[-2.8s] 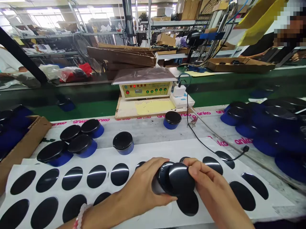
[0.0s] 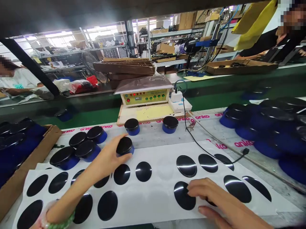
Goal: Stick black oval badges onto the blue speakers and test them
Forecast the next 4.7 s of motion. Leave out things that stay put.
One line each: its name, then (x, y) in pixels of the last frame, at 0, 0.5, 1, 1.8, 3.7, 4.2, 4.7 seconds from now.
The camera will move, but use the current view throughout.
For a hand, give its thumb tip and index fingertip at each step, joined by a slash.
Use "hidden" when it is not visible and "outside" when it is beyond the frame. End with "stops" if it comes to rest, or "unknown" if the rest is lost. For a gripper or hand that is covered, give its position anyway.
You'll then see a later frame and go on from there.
blue speaker: (125, 148) (159, 177) (165, 180) (166, 181) (127, 138) stops
blue speaker: (88, 151) (88, 151) (88, 151) (88, 151) (92, 152) (173, 187) (175, 186)
black oval badge: (185, 195) (184, 199) (176, 190) (166, 178) (126, 135) stops
black oval badge: (211, 201) (211, 201) (211, 201) (211, 201) (211, 201) (219, 198) (230, 201)
left hand: (132, 150)/(128, 132) (166, 190)/(161, 159) (176, 204)/(159, 153) (175, 202)/(162, 158) (95, 150)/(88, 144) (176, 199)/(179, 173) (181, 207)/(176, 165)
right hand: (202, 210)/(188, 192) (189, 202)/(186, 205) unknown

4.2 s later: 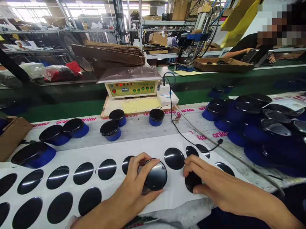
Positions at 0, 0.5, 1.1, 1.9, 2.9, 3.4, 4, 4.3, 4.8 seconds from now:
blue speaker: (153, 175) (155, 174) (154, 174) (154, 174) (133, 130) stops
blue speaker: (76, 128) (76, 128) (76, 128) (76, 128) (74, 127) (162, 175) (162, 170) stops
black oval badge: (193, 181) (201, 184) (154, 173) (155, 173) (133, 127) stops
black oval badge: (192, 152) (192, 152) (192, 152) (192, 152) (191, 154) (194, 157) (212, 168) (162, 169) (162, 169)
left hand: (156, 186)/(160, 162) (160, 192)/(157, 155) (160, 194)/(153, 152) (161, 192)/(153, 151) (85, 126)/(79, 114) (165, 187)/(169, 157) (169, 190)/(160, 145) stops
right hand: (198, 183)/(185, 180) (200, 167)/(201, 175) (164, 161)/(168, 171) (163, 163)/(165, 172) (189, 159)/(184, 155) (194, 160)/(186, 161) (215, 153)/(222, 160) (171, 159)/(177, 170) (168, 159)/(175, 170)

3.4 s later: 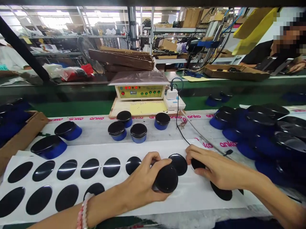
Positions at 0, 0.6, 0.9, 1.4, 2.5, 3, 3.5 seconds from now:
blue speaker: (165, 179) (164, 173) (163, 173) (163, 173) (163, 174) (164, 173) (121, 147)
black oval badge: (198, 164) (216, 176) (165, 172) (164, 172) (164, 172) (164, 171) (121, 145)
left hand: (167, 191)/(173, 161) (170, 195)/(164, 148) (169, 194)/(163, 148) (169, 193)/(164, 149) (168, 190)/(162, 149) (168, 188)/(163, 150) (125, 155)/(131, 140)
right hand: (198, 167)/(190, 168) (222, 162)/(228, 170) (175, 163)/(180, 175) (172, 163)/(178, 175) (171, 164)/(178, 175) (172, 163)/(179, 167) (190, 145)/(188, 141)

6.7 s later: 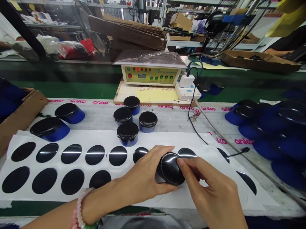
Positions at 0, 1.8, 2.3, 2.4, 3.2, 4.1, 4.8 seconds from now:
blue speaker: (70, 113) hidden (115, 160) (116, 160) (132, 170) stops
blue speaker: (170, 169) (28, 91) stops
black oval badge: (173, 168) (24, 87) stops
black oval badge: (141, 155) (141, 155) (139, 159) (139, 159) hidden (132, 169) (134, 168)
right hand: (185, 162)/(181, 172) (170, 175)/(167, 152) (144, 163)/(136, 167) (145, 164)/(136, 166) unknown

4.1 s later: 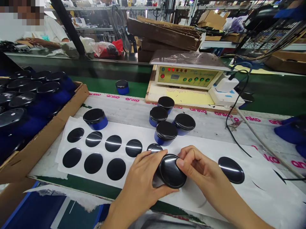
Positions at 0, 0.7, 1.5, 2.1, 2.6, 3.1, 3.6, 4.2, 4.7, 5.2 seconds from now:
blue speaker: (171, 171) (170, 170) (141, 109) stops
blue speaker: (96, 119) (96, 119) (96, 119) (126, 144) (160, 175) (166, 175) (167, 174) (167, 174) (130, 110) (117, 71)
black oval badge: (173, 170) (173, 170) (141, 105) stops
black oval badge: (141, 177) (141, 177) (141, 177) (137, 179) (186, 177) (169, 174) (169, 174) (170, 174) (130, 107) (118, 63)
left hand: (177, 189)/(169, 153) (174, 184)/(168, 152) (138, 112)/(131, 94) (132, 148)/(126, 132) (167, 186)/(153, 150) (171, 187)/(160, 150) (172, 186)/(159, 150) (170, 183)/(163, 151) (136, 121)/(137, 97) (144, 89)/(143, 80)
right hand: (178, 158)/(188, 171) (179, 159)/(188, 171) (182, 170)/(173, 169) (144, 181)/(134, 175) (192, 169)/(199, 179) (178, 163)/(188, 175) (175, 163)/(186, 176) (176, 164)/(186, 177) (180, 142)/(182, 120) (195, 136)/(193, 114)

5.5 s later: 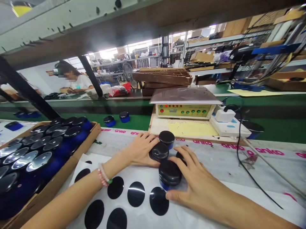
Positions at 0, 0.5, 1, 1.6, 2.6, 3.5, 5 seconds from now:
blue speaker: (166, 139) (166, 139) (166, 139) (129, 105) (116, 115) hidden hidden
blue speaker: (159, 153) (140, 121) (135, 120) (135, 120) (135, 120) hidden hidden
blue speaker: (183, 158) (189, 159) (187, 158) hidden hidden hidden hidden
blue speaker: (170, 175) (176, 176) (174, 177) (164, 160) (141, 109) (143, 117) (151, 123)
blue speaker: (142, 146) (129, 120) (125, 120) (122, 120) (122, 120) hidden hidden
black oval badge: (166, 136) (166, 136) (166, 136) (129, 103) hidden hidden hidden
black oval badge: (159, 150) (140, 119) (136, 117) (132, 116) (132, 116) hidden hidden
black oval badge: (183, 155) (189, 157) (187, 156) hidden hidden hidden hidden
black oval badge: (170, 172) (176, 174) (175, 175) (167, 157) (145, 107) hidden hidden
left hand: (162, 167)/(161, 144) (139, 121)/(139, 116) (146, 125)/(147, 114) (134, 109)/(132, 103) (117, 118)/(117, 115) (135, 122)/(137, 115) outside
right hand: (168, 191)/(169, 162) (170, 187)/(170, 163) (170, 195)/(170, 164) (160, 174)/(159, 150) (140, 110)/(144, 109) (141, 120)/(144, 115) (267, 115)/(271, 103)

